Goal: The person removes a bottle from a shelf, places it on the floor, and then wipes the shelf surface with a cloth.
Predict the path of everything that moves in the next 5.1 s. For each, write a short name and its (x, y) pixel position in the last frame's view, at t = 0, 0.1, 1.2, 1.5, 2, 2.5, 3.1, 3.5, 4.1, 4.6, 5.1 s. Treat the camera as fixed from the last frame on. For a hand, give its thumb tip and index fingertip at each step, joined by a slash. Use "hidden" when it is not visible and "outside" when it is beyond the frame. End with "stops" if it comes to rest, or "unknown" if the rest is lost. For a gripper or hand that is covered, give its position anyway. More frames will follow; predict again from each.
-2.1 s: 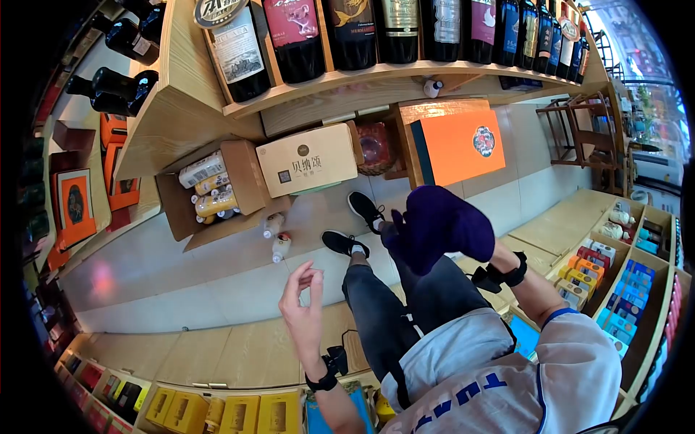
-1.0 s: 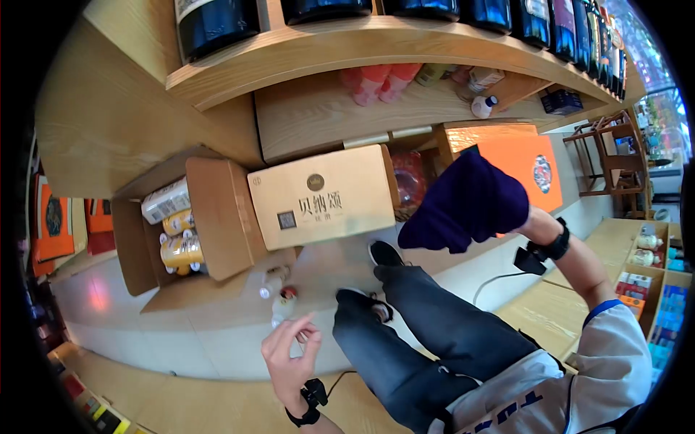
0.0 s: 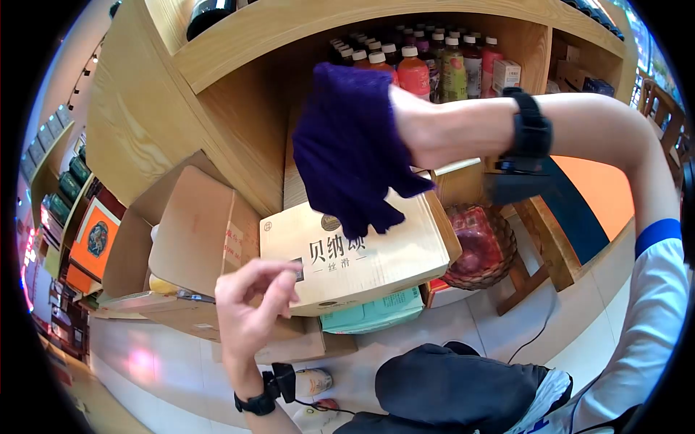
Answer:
dark purple cloth: (347, 146) (338, 144) (356, 168) (340, 173) (311, 185) (300, 189) (307, 165) (310, 148) (340, 162) (334, 154) (321, 136)
left hand: (289, 270)/(296, 265) (293, 255)/(302, 252) (356, 242)/(324, 209) (353, 255)/(323, 212) (351, 258)/(325, 211) (347, 236)/(316, 199) (332, 222)/(287, 175) (328, 229)/(288, 183) (329, 222)/(278, 169) (322, 225)/(289, 182) (312, 205)/(285, 164)
right hand: (328, 98)/(320, 139) (311, 102)/(312, 140) (344, 179)/(350, 174) (343, 195)/(341, 191) (316, 201)/(318, 199) (297, 200)/(300, 198) (293, 176)/(302, 167) (294, 155)/(303, 146) (327, 167)/(335, 155) (312, 151)/(320, 142) (312, 135)/(319, 128)

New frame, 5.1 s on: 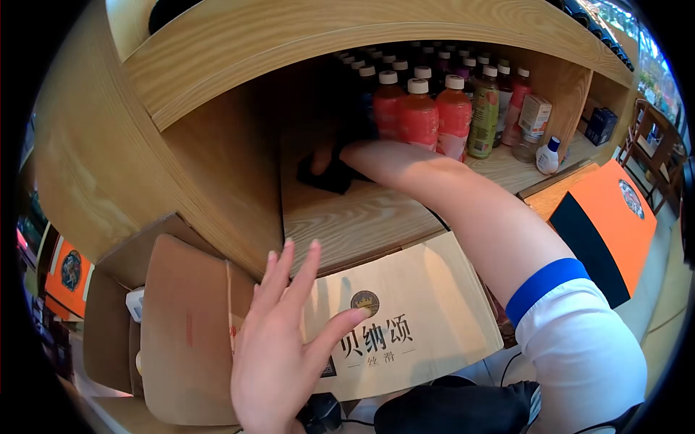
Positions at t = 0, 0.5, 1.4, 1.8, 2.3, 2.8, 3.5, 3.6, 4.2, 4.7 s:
dark purple cloth: (324, 171) (317, 166) (302, 171) (312, 188) (328, 182) (321, 162) (303, 172) (302, 177) (297, 179) (298, 182)
left hand: (364, 314)/(310, 246) (329, 285)/(284, 241) (312, 279)/(268, 237) (317, 286)/(270, 248) (324, 298)/(268, 255) (308, 295)/(265, 263) (313, 245)/(263, 221) (324, 233)/(279, 218) (362, 276)/(319, 261) (382, 309)/(330, 265)
right hand: (314, 171)/(321, 160) (302, 170)/(305, 158) (286, 181)/(286, 167) (295, 203)/(297, 185) (305, 182)/(312, 170) (305, 166)/(310, 159) (293, 175)/(295, 172) (293, 185)/(295, 180) (286, 176)/(289, 172) (293, 183)/(299, 179)

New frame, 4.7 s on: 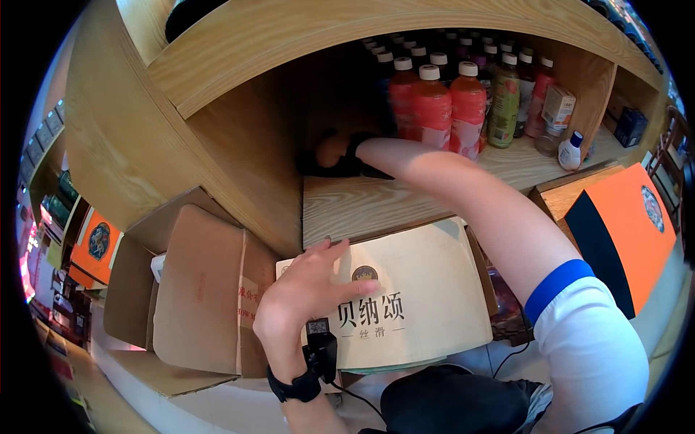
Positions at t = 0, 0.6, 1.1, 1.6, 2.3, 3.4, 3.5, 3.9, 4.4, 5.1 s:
dark purple cloth: (323, 161) (330, 167) (308, 153) (307, 183) (296, 221) (304, 149) (303, 145) (294, 130) (273, 134) (255, 190)
left hand: (377, 286)/(337, 240) (372, 324)/(344, 242) (370, 322)/(346, 243) (371, 322)/(346, 242) (370, 321)/(345, 239) (371, 320)/(347, 240) (370, 319)/(346, 240) (365, 317)/(343, 243) (366, 320)/(345, 242) (372, 321)/(348, 241)
right hand: (317, 162)/(324, 158) (315, 161)/(323, 153) (289, 143)/(285, 122) (282, 157)/(283, 147) (267, 181)/(265, 193) (298, 114)/(283, 98) (295, 110)/(283, 95) (271, 87)/(279, 90) (246, 86)/(257, 91) (222, 176)/(217, 141)

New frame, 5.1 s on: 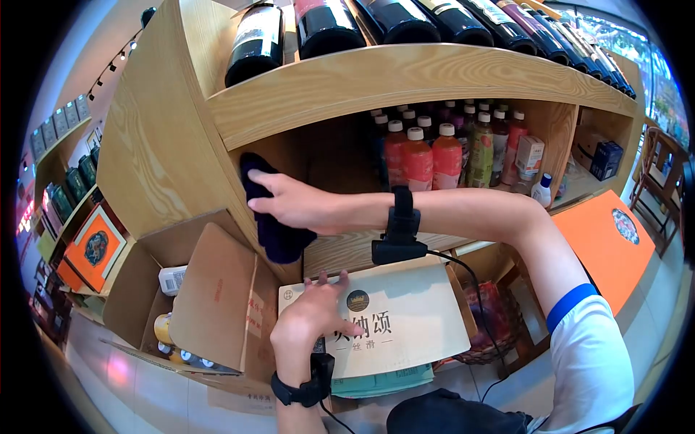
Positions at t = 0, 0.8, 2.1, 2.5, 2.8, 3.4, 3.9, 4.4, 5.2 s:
dark purple cloth: (275, 217) (288, 177) (290, 169) (281, 180) (270, 197) (309, 234) (312, 208) (325, 156) (324, 106)
left hand: (363, 336)/(344, 271) (336, 264)/(305, 227) (327, 259)/(288, 219) (324, 250)/(285, 213) (295, 239)/(282, 210) (310, 221)/(268, 221) (303, 218)/(285, 211) (316, 213)/(289, 200) (344, 273)/(342, 272)
right hand: (252, 200)/(246, 174) (270, 141)/(267, 126) (266, 136)/(262, 114) (261, 153)/(256, 126) (248, 178)/(249, 146) (288, 181)/(286, 154) (314, 163)/(305, 193) (321, 137)/(307, 145) (326, 98)/(326, 75)

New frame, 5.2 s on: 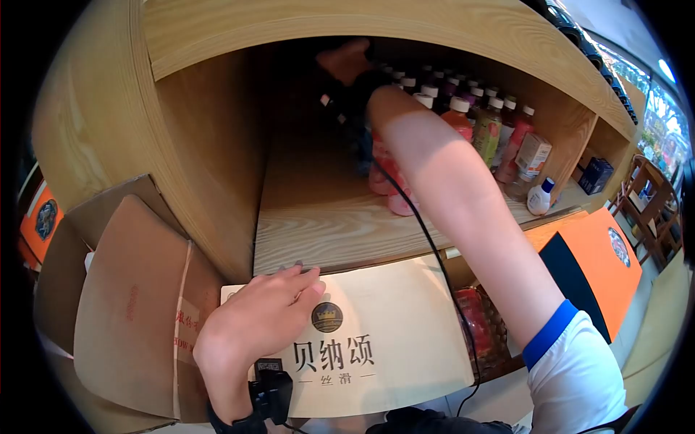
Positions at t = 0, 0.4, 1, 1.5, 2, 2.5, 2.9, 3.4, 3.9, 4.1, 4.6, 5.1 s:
dark purple cloth: (304, 60) (303, 58) (309, 62) (325, 76) (365, 87) (391, 110) (318, 88) (305, 61) (276, 61) (269, 62) (258, 71) (253, 94)
left hand: (312, 281)/(307, 275) (328, 282)/(312, 276) (331, 277)/(313, 253) (337, 270)/(312, 244) (356, 271)/(322, 238) (345, 265)/(314, 236) (332, 258)/(305, 229) (327, 256)/(300, 227) (318, 248)/(297, 220) (318, 247)/(298, 218) (283, 243)/(259, 214) (262, 245)/(202, 182)
right hand: (309, 50)/(314, 24) (312, 44)/(314, 18) (328, 25)/(329, 14) (387, 20)/(359, 5) (439, 13)/outside (441, 64)/(403, 28) (385, 39)/(354, 27) (358, 22)/(335, 14) (330, 19)/(307, 14) (327, 20)/(302, 15) (324, 20)/(292, 14) (325, 15)/(279, 1)

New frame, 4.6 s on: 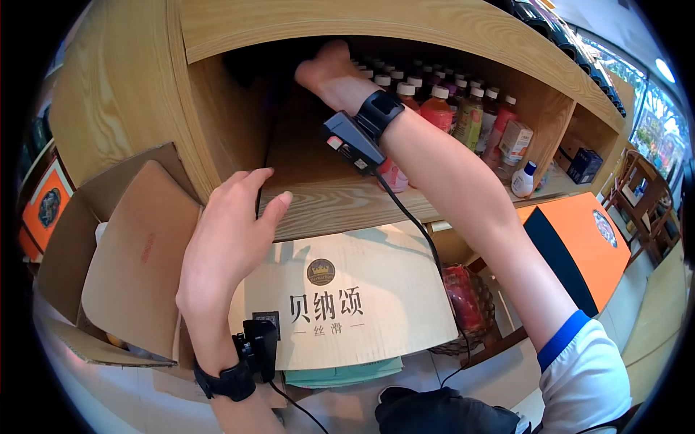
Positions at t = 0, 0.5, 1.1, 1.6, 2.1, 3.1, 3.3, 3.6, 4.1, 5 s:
dark purple cloth: (266, 63) (264, 80) (284, 110) (263, 81) (258, 78) (249, 82) (253, 87) (263, 89) (297, 85) (340, 201)
left hand: (286, 195)/(266, 176) (268, 196)/(221, 146) (267, 202)/(224, 156) (265, 199)/(233, 168) (265, 198)/(235, 168) (263, 196)/(236, 168) (264, 201)/(235, 171) (263, 201)/(237, 176) (257, 191)/(223, 155) (341, 237)/(232, 103)
right hand: (323, 21)/(296, 15) (324, 18)/(287, 5) (325, 50)/(276, 48) (325, 33)/(297, 26) (314, 27)/(288, 19) (305, 18)/(268, 12) (306, 21)/(267, 15) (316, 20)/(270, 17) (349, 27)/(299, 10) (377, 56)/(285, 107)

